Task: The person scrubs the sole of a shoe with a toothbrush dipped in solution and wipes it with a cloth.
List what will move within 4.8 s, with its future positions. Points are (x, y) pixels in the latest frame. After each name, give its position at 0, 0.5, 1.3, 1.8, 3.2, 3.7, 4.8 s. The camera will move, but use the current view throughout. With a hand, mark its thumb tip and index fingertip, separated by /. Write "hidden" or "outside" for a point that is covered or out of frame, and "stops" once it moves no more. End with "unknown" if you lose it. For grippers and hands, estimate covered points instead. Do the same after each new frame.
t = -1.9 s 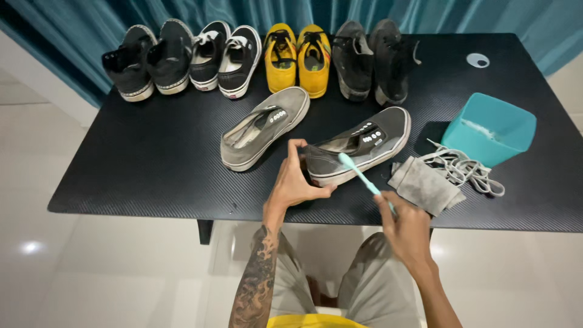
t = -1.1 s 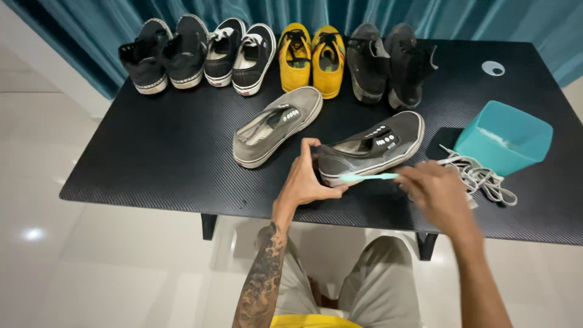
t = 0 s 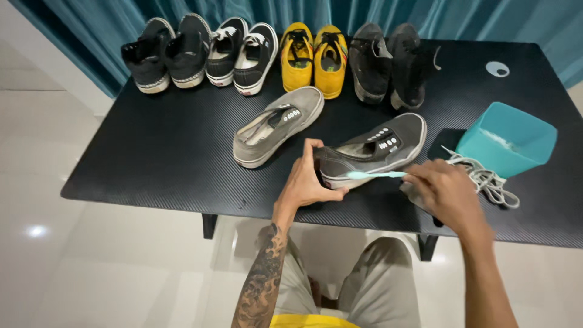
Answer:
dark gray laceless sneaker: (374, 152) (374, 151) (373, 149) (385, 147) (379, 144) stops
mint green toothbrush: (383, 175) (365, 178) (392, 172) (414, 178) (386, 169) (412, 165) (535, 140)
left hand: (343, 195)/(321, 150) (345, 193)/(322, 149) (346, 181)/(327, 134) (384, 179)/(356, 149) (383, 178)/(350, 153) stops
right hand: (405, 178)/(406, 178) (381, 180)/(382, 181) (408, 180)/(405, 175) (433, 188)/(427, 184) (407, 170)/(404, 165) (435, 170)/(428, 163) (558, 149)/(557, 144)

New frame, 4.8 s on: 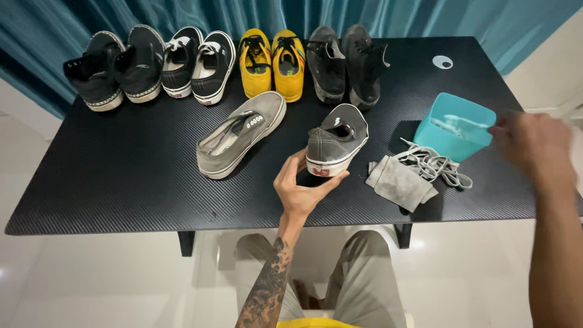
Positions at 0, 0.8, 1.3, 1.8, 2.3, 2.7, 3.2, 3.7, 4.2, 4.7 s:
mint green toothbrush: (479, 125) (491, 148) (425, 151) (371, 162) (375, 161) (364, 160) (353, 160) (367, 153) (362, 152) (364, 156)
right hand: (498, 131)/(497, 127) (506, 160)/(512, 171) (439, 170)/(442, 161) (389, 162)/(387, 156) (391, 163)/(389, 156) (381, 159)/(379, 153) (367, 158)/(364, 152) (380, 154)/(375, 148) (375, 152)/(370, 144) (379, 155)/(374, 149)

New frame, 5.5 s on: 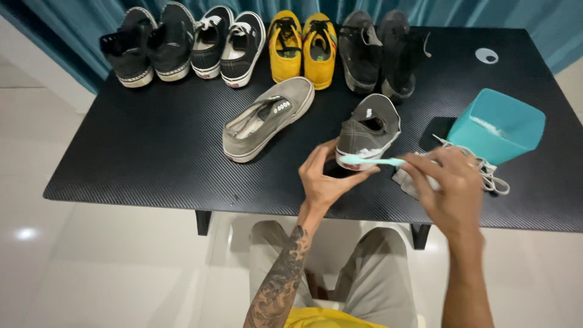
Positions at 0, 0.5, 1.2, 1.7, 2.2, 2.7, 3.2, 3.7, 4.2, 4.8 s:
mint green toothbrush: (381, 161) (378, 164) (374, 164) (394, 165) (415, 164) (415, 161) (410, 156) (411, 158) (407, 160) (383, 165)
right hand: (404, 163)/(406, 156) (398, 165)/(399, 159) (392, 165)/(393, 161) (414, 167)/(411, 161) (435, 168)/(435, 162) (430, 163)/(429, 157) (424, 156)/(420, 151) (426, 159)/(421, 152) (428, 160)/(424, 156) (401, 169)/(403, 160)

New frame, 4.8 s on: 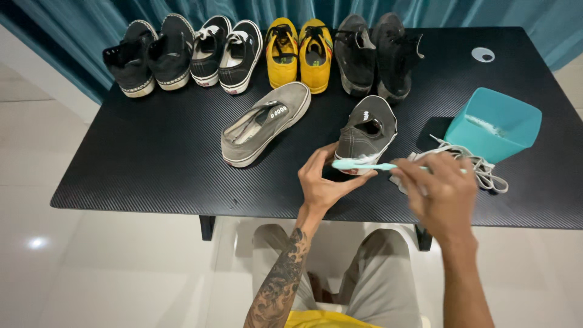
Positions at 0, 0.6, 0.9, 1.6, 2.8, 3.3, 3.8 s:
dark gray laceless sneaker: (366, 135) (365, 135) (365, 135) (366, 138) (368, 153) (355, 141) (353, 132)
mint green toothbrush: (376, 167) (384, 170) (403, 171) (440, 163) (442, 82) (439, 75) (474, 92)
left hand: (372, 172)/(341, 146) (372, 174)/(341, 146) (372, 173)/(341, 146) (375, 174)/(343, 147) (375, 172)/(352, 142) (333, 168)/(317, 132) (315, 152)/(303, 133)
right hand: (394, 170)/(396, 161) (403, 172)/(406, 164) (425, 174)/(428, 169) (455, 172)/(456, 178) (418, 140)/(445, 126) (406, 121)/(434, 110) (471, 115)/(460, 141)

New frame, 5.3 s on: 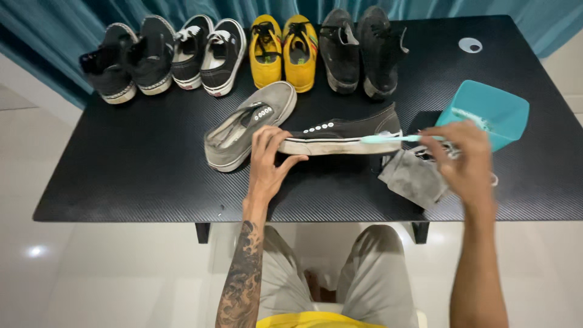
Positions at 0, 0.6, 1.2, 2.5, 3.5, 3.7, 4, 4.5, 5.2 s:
mint green toothbrush: (403, 138) (395, 137) (430, 131) (433, 132) (413, 137) (436, 138) (380, 138) (381, 138) (364, 161)
right hand: (421, 138)/(420, 138) (409, 136)/(408, 133) (448, 131)/(448, 130) (451, 131)/(451, 133) (428, 136)/(429, 135) (454, 137)/(453, 137) (395, 137)/(393, 136) (395, 137)/(396, 136) (370, 175)/(366, 175)

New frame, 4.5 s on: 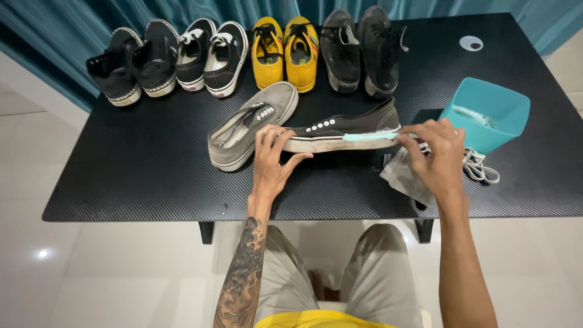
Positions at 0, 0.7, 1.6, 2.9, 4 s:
mint green toothbrush: (383, 136) (366, 159) (392, 131) (506, 114) (525, 134)
right hand: (397, 134)/(397, 134) (372, 173)/(368, 173) (408, 134)/(405, 126) (522, 118)/(529, 120) (540, 145)/(539, 147)

